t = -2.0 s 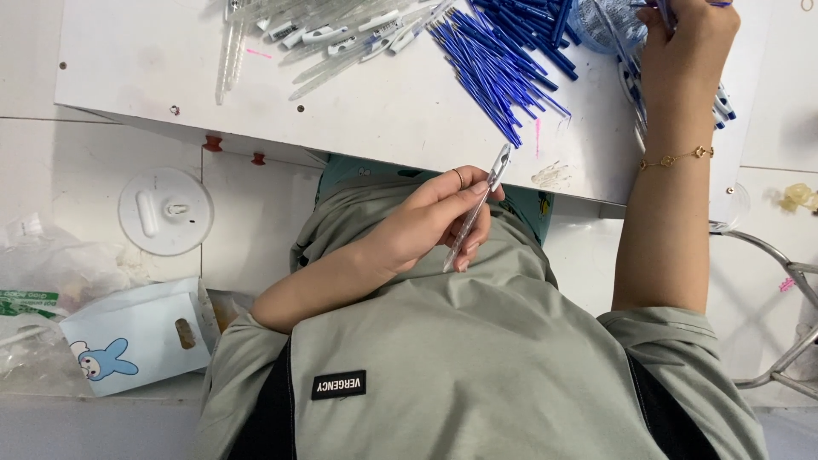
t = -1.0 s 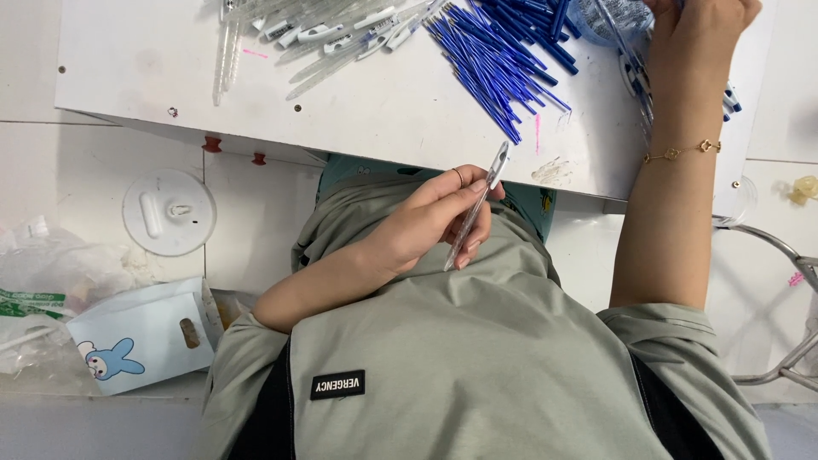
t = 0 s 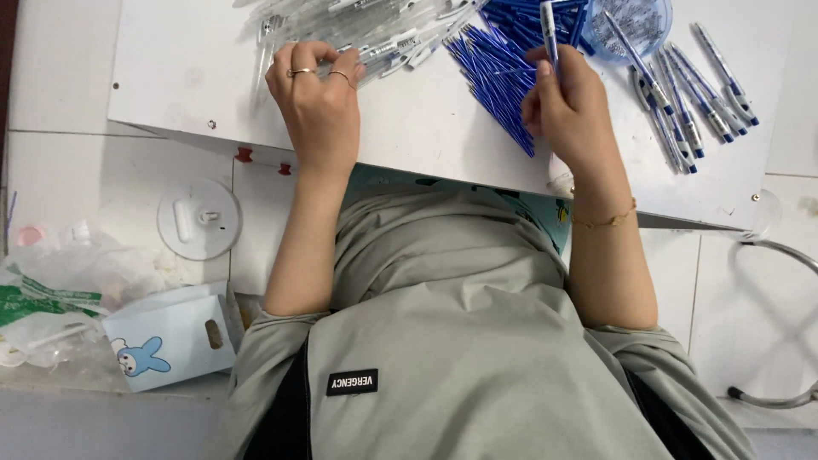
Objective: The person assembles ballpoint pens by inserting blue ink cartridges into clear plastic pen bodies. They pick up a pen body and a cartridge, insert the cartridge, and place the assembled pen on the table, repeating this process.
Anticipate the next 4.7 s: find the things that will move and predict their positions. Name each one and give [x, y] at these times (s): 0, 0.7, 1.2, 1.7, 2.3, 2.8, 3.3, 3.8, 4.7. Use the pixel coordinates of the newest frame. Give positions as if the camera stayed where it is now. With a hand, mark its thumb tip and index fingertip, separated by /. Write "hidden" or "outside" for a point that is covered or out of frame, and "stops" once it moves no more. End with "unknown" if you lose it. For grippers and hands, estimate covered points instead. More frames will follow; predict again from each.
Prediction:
assembled blue and white pen: [553, 54] [716, 83] [689, 99] [554, 204] [590, 239] [557, 249] [648, 282] [587, 239] [683, 125]
clear pen with white clip: [626, 47] [626, 47] [638, 69] [466, 189] [473, 193] [474, 199] [487, 218] [486, 211] [460, 170]
dark blue pen plunger: hidden hidden hidden hidden [494, 138] [493, 151] [529, 176] [574, 138] [632, 89]
left hand: [352, 62]/[352, 48] [342, 55]/[349, 46] [362, 99]/[365, 87] [495, 190]/[499, 174] [464, 188]/[488, 213] [464, 199]/[482, 220] [479, 209]/[492, 247] [495, 213]/[494, 208] [462, 169]/[476, 178]
right hand: [544, 63]/[525, 63] [720, 106]/[701, 91] [663, 106]/[684, 104] [510, 204]/[525, 189] [519, 197]/[536, 179] [494, 219]/[504, 217] [562, 205]/[572, 176] [536, 172]/[555, 221] [667, 84]/[641, 81]

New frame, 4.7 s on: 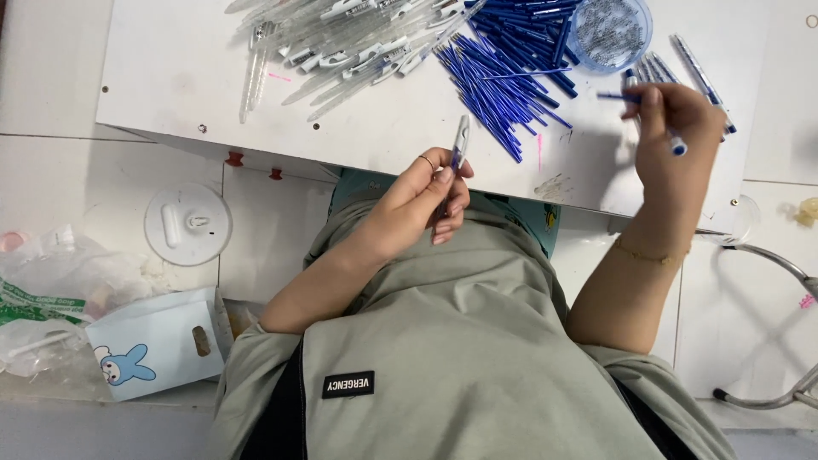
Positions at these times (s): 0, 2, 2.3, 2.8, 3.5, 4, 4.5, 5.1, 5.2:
assembled blue and white pen: [667, 130] [667, 78] [714, 92] [752, 190] [718, 260] [637, 180] [534, 154] [641, 163] [643, 160]
clear pen with white clip: [452, 172] [503, 124] [468, 139] [424, 151] [431, 156] [349, 74] hidden hidden hidden
thin blue ink cartridge: hidden [638, 35] [688, 39] [718, 86] outside [599, 96] [532, 76] hidden hidden
left hand: [454, 172]/[468, 181] [506, 117]/[513, 127] [471, 140]/[478, 151] [429, 139]/[434, 150] [433, 145]/[446, 150] [358, 80]/[350, 69] [351, 62]/[347, 36] [337, 61]/[331, 45] [335, 63]/[330, 50]
right hand: [651, 91]/[626, 88] [736, 83]/[712, 52] [781, 45]/[756, 48] [779, 175]/outside [762, 288]/[744, 301] [644, 119]/[622, 129] [575, 151]/[558, 119] [662, 147]/[687, 139] [661, 145]/[687, 144]

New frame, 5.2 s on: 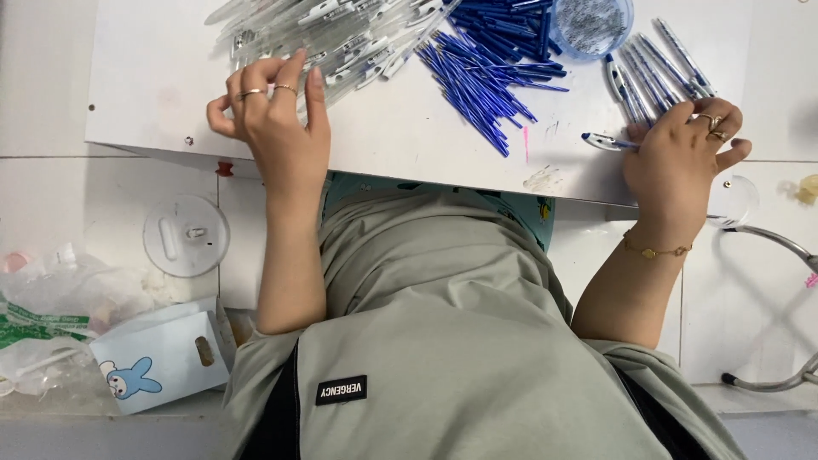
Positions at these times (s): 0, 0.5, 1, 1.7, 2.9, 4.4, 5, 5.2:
assembled blue and white pen: [633, 147] [641, 132] [483, 282] [581, 249] [541, 278] [611, 243] [678, 234] [589, 125]
clear pen with white clip: [652, 93] [652, 88] [454, 223] [459, 189] [467, 218] [478, 228] [463, 229] [440, 187]
dark blue pen plunger: hidden hidden hidden [494, 136] [514, 171] [553, 197] [603, 183] [568, 54]
left hand: [312, 69]/[307, 57] [323, 77]/[318, 64] [470, 233]/[474, 217] [448, 197]/[469, 229] [468, 222]/[489, 231] [479, 214]/[465, 255] [468, 217]/[455, 254] [441, 171]/[453, 204]
right hand: [649, 131]/[675, 129] [676, 127]/[667, 116] [476, 195]/[461, 204] [632, 224]/[496, 188] [541, 222]/[483, 181] [575, 154]/[552, 181] [645, 124]/[636, 166] [589, 58]/[583, 55]

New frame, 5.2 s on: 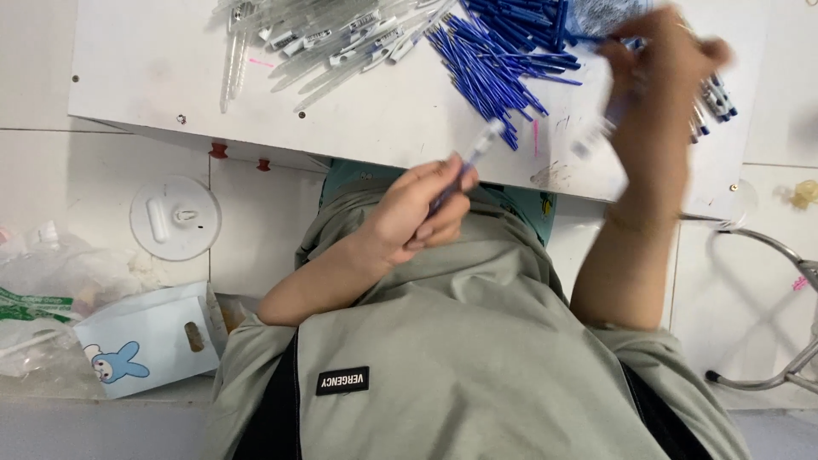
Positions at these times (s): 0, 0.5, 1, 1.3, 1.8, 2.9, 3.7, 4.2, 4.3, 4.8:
assembled blue and white pen: [611, 118] [590, 156] [574, 149] [608, 153] [699, 102] [558, 122] [670, 127] [661, 131] [666, 128] [524, 210]
clear pen with white clip: [458, 176] [473, 209] [462, 209] [468, 225] [504, 152] hidden hidden hidden hidden hidden
thin blue ink cartridge: hidden [471, 214] [465, 205] [508, 178] [643, 74] hidden hidden hidden hidden hidden
clear pen with white clip: hidden hidden hidden hidden hidden hidden hidden hidden [669, 73] [456, 208]
left hand: [456, 159]/[467, 195] [472, 187]/[489, 219] [453, 182]/[491, 216] [469, 212]/[493, 237] [516, 136]/[528, 174] outside [310, 13]/outside [368, 86]/[369, 57] [395, 102]/[399, 77] [474, 169]/[504, 171]
right hand: [616, 46]/[611, 42] [509, 126]/[471, 136] [495, 131]/[474, 154] [525, 144]/[521, 159] [669, 54]/[647, 74] [547, 86]/[537, 101] [649, 104]/[668, 96] [642, 104]/[674, 101] [654, 108]/[676, 94] [472, 182]/[467, 192]

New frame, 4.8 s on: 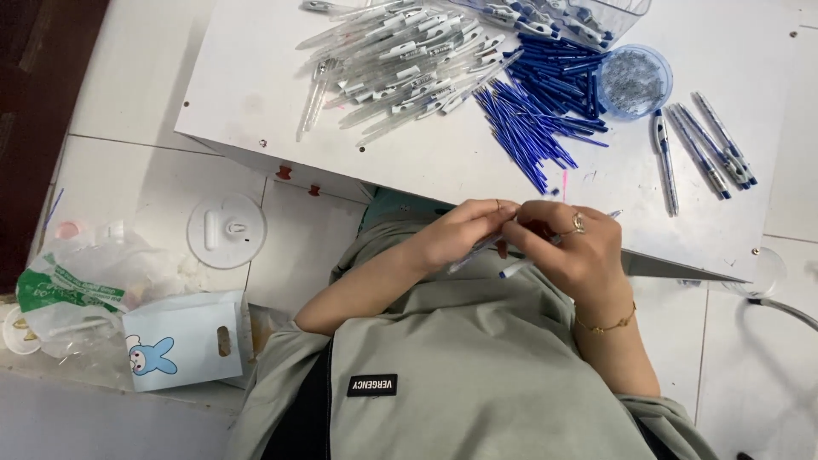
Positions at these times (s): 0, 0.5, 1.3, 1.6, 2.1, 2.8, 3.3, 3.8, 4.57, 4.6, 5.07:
assembled blue and white pen: [556, 244] [610, 225] [577, 240] [582, 243] [538, 273] [606, 238] [746, 205] [566, 180] [682, 149] [699, 138] [766, 76]
clear pen with white clip: [492, 240] [497, 207] [488, 201] [487, 201] [485, 207] [511, 239] [493, 227] [491, 225] [557, 202] [565, 183] [593, 92]
dark blue pen plunger: hidden hidden [511, 147] [513, 148] [514, 161] [599, 154] [657, 150] hidden hidden hidden hidden
thin blue ink cartridge: hidden hidden hidden hidden hidden hidden hidden [487, 231] [615, 156] [632, 141] [682, 67]
left hand: [511, 208]/[537, 213] [490, 193]/[518, 203] [481, 192]/[495, 221] [480, 193]/[496, 224] [479, 204]/[491, 230] [520, 248]/[521, 231] [501, 220]/[505, 243] [494, 207]/[511, 226] [576, 183]/[587, 208] [589, 166]/[601, 193] [615, 79]/[623, 106]
right hand: [511, 216]/[505, 225] [718, 235]/[589, 192] [558, 214]/[548, 217] [563, 221]/[552, 222] [515, 247]/[522, 248] [575, 207]/[599, 256] [685, 146]/[686, 157] [543, 154]/[519, 175] [645, 129]/[633, 140] [661, 117]/[651, 129] [740, 38]/[728, 58]

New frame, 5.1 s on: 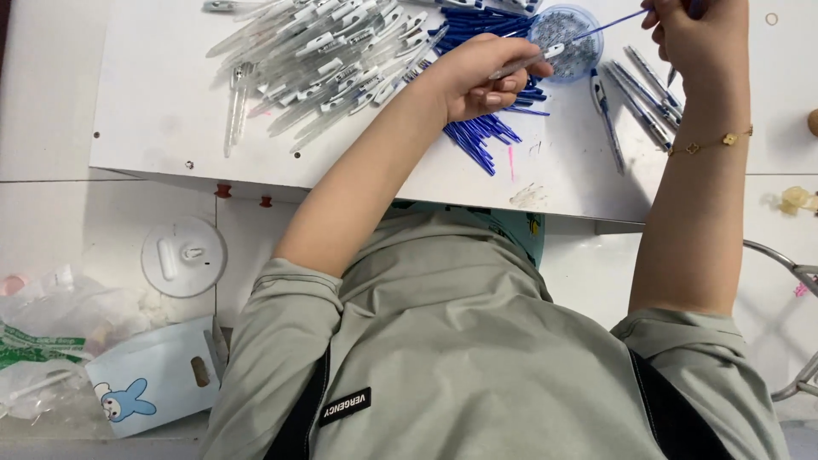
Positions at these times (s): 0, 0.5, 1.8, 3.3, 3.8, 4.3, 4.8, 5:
assembled blue and white pen: [688, 26] hidden hidden [516, 252] [485, 296] [588, 217] [573, 247] [557, 265]
clear pen with white clip: [518, 65] [508, 32] hidden hidden hidden hidden hidden hidden
clear pen with white clip: [607, 121] [607, 121] [606, 109] [421, 209] [420, 214] [456, 225] [457, 253] [448, 259]
left hand: [536, 49]/[550, 76] [529, 13]/[535, 41] [304, 130]/[309, 118] [425, 225]/[450, 214] [417, 225]/[435, 206] [437, 228]/[458, 207] [453, 246]/[476, 229] [446, 257]/[470, 242]

